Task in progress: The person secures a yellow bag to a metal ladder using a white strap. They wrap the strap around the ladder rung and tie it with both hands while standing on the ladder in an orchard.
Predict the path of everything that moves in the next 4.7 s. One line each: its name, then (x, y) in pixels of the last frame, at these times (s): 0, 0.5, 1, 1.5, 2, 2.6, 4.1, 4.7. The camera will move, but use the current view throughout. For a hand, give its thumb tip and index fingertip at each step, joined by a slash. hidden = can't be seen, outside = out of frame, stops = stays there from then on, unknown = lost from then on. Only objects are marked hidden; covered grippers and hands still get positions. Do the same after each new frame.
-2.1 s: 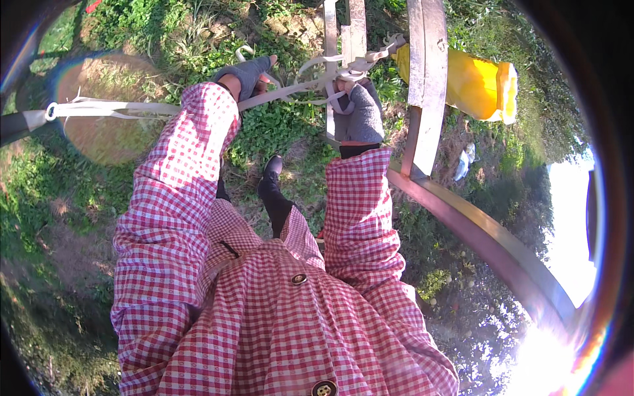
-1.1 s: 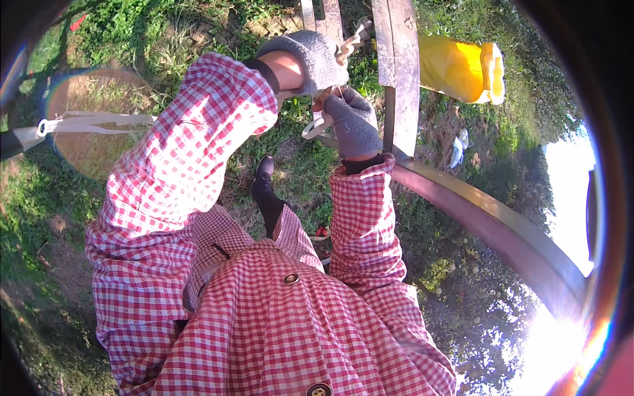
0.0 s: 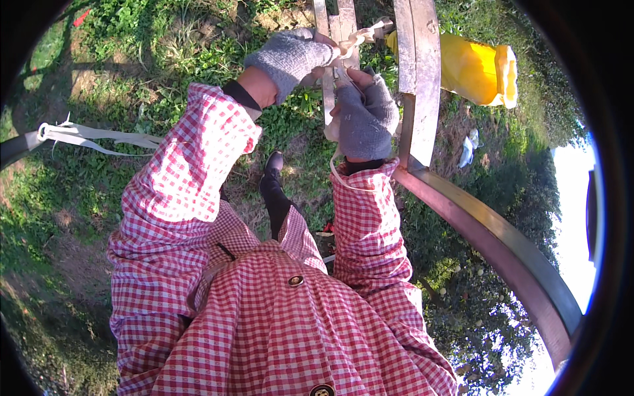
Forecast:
white strap: (337, 65) (320, 97) (320, 101) (320, 83) (324, 90) (315, 96) (310, 79) (293, 94)
left hand: (333, 51)/(338, 49) (323, 46)/(328, 34) (311, 48)/(313, 39) (336, 50)/(346, 42) (345, 76)/(359, 66) (343, 62)/(377, 42) (308, 55)/(308, 36) (287, 82)/(294, 67)
right hand: (343, 82)/(343, 75) (343, 53)/(336, 59) (348, 54)/(339, 58) (358, 67)/(350, 50) (343, 73)/(342, 64) (348, 61)/(339, 59) (346, 62)/(339, 63) (343, 56)/(339, 61)

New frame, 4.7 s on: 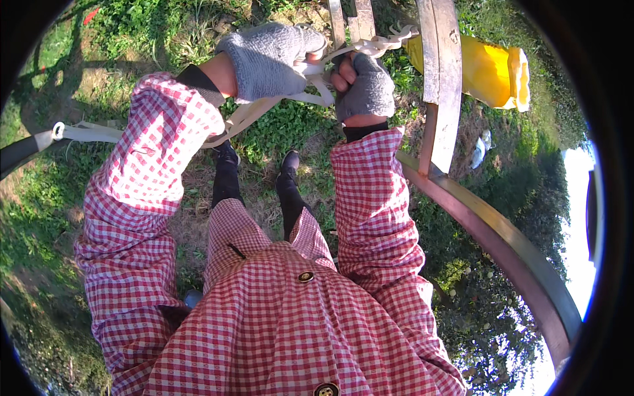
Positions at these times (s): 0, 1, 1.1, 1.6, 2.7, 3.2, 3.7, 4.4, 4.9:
white strap: (309, 89) (343, 74) (348, 75) (341, 64) (301, 79) (304, 90) (357, 99) (347, 84) (341, 74)
left hand: (303, 77)/(310, 63) (321, 123)/(321, 114) (309, 112)/(308, 108) (302, 89)/(309, 78) (274, 50)/(276, 49) (256, 15)/(258, 25) (358, 58)/(368, 48) (367, 55)/(371, 44) (374, 48)/(375, 46)
right hand: (358, 52)/(354, 58) (373, 73)/(370, 67) (371, 72)/(368, 68) (365, 64)/(364, 67) (378, 80)/(362, 70) (392, 93)/(381, 86) (393, 94)/(386, 91) (385, 63)/(379, 55) (375, 68)/(373, 55)

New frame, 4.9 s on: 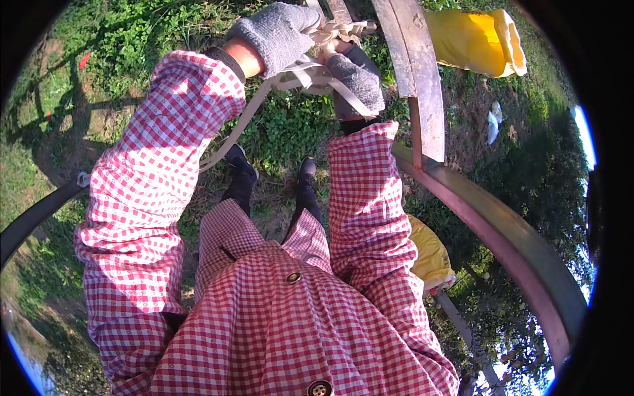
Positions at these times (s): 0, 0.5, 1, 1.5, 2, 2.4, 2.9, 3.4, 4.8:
white strap: (299, 73) (311, 89) (316, 86) (325, 86) (328, 96) (321, 93) (327, 88) (318, 83) (320, 101)
left hand: (320, 37)/(321, 35) (356, 47)/(335, 49) (353, 40)/(340, 38) (353, 47)/(356, 46) (382, 50)/(372, 54) (365, 43)/(347, 37) (345, 45)/(340, 43) (340, 53)/(327, 52) (338, 56)/(339, 38)
right hand: (332, 57)/(328, 45) (331, 50)/(331, 41) (361, 50)/(349, 42) (341, 52)/(344, 44) (378, 60)/(368, 42) (361, 55)/(364, 43) (358, 48)/(355, 44) (352, 51)/(348, 50) (342, 56)/(345, 54)

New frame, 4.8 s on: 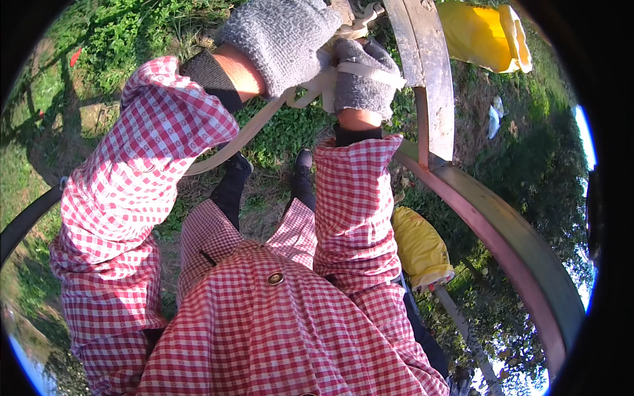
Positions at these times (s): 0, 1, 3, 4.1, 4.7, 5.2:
white strap: (307, 91) (305, 85) (315, 44) (326, 56) (316, 51) (290, 94)
left hand: (324, 42)/(326, 23) (318, 32)/(317, 23) (304, 84)/(304, 69) (323, 123)/(325, 107) (295, 30)/(296, 0) (302, 62)/(297, 56)
right hand: (332, 43)/(335, 41) (336, 44)/(337, 42) (303, 47)/(313, 37) (324, 44)/(316, 41) (322, 44)/(323, 42) (323, 57)/(321, 49)

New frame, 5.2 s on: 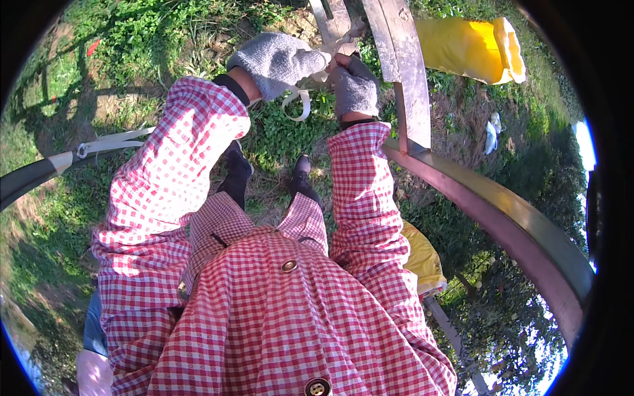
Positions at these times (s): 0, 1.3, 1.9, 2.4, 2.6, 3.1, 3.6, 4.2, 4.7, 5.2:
white strap: (301, 95) (324, 97) (318, 88) (350, 41) (359, 42) (310, 57) (326, 73) (325, 69) (326, 62) (325, 63)
left hand: (315, 66)/(310, 61) (332, 51)/(331, 36) (319, 50)/(321, 38) (320, 51)/(330, 39) (327, 53)/(336, 44) (313, 39)/(318, 26) (329, 57)/(338, 25) (334, 51)/(335, 26) (332, 39)/(328, 24) (320, 41)/(330, 29)
right hand: (333, 64)/(331, 57) (340, 52)/(338, 45) (339, 53)/(333, 47) (336, 44)/(335, 47) (342, 46)/(344, 47) (329, 60)/(330, 51) (334, 53)/(336, 46) (352, 51)/(352, 43) (344, 37)/(337, 33) (346, 43)/(341, 38)

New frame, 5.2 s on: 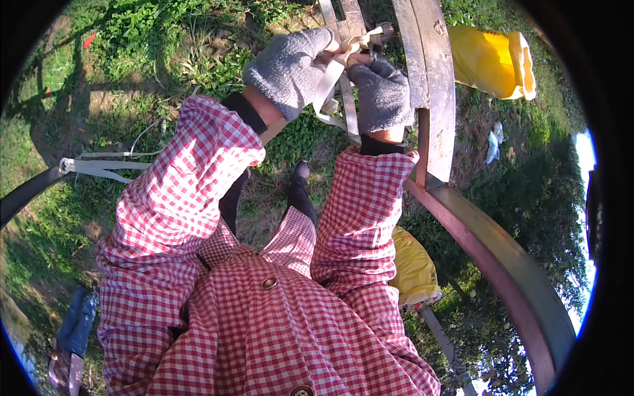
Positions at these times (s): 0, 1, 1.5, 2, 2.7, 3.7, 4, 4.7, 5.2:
white strap: (327, 81) (342, 96) (311, 76) (318, 78) (317, 72) (344, 64) (329, 71) (306, 78) (290, 94)
left hand: (323, 58)/(335, 45) (336, 58)/(337, 44) (318, 68)/(333, 43) (328, 57)/(332, 48) (342, 59)/(341, 46) (322, 63)/(324, 56) (329, 78)/(322, 74) (282, 69)/(293, 67) (175, 121)/(231, 93)

